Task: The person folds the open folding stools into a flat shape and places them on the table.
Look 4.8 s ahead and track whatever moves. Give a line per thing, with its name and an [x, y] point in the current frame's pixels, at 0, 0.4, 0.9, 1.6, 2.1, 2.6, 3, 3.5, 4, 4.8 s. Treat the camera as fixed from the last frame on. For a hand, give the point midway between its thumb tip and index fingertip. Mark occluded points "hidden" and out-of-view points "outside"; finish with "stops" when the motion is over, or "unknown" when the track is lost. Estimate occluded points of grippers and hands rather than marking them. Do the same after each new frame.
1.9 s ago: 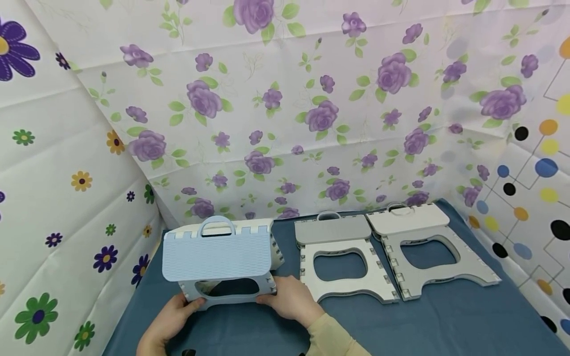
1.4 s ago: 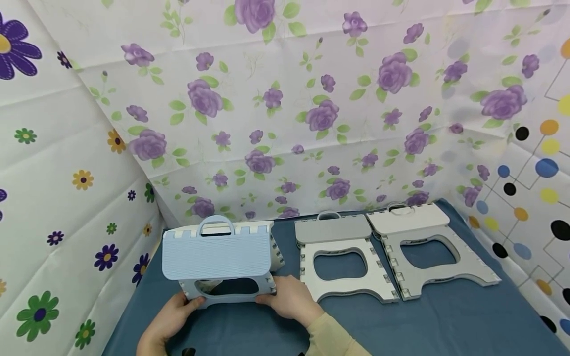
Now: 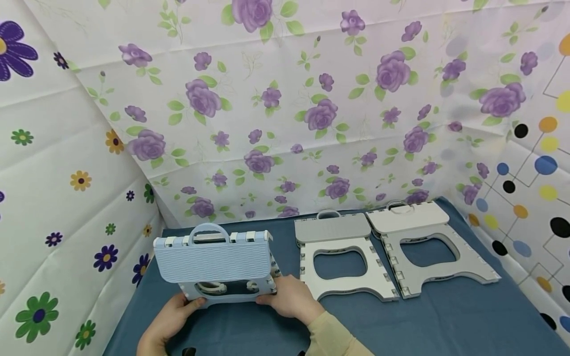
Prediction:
left hand: [205, 287] [205, 286] [205, 287] [198, 285] [191, 275] [195, 276] [196, 277] stops
right hand: [256, 288] [256, 289] [256, 290] [268, 291] [282, 268] [273, 279] [270, 277] [269, 280] [270, 287] [265, 286]

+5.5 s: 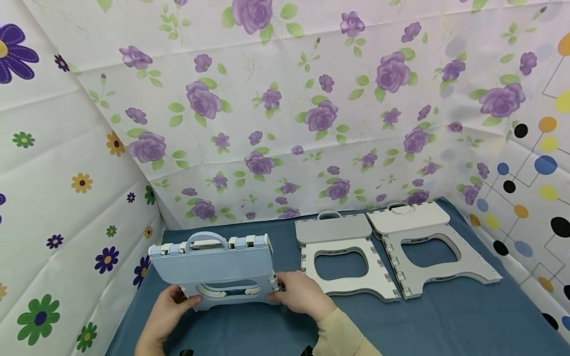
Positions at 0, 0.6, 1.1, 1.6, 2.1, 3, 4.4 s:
light blue and white folding stool: [219, 274] [218, 271] [221, 261] [225, 260] [232, 263] [229, 272] hidden

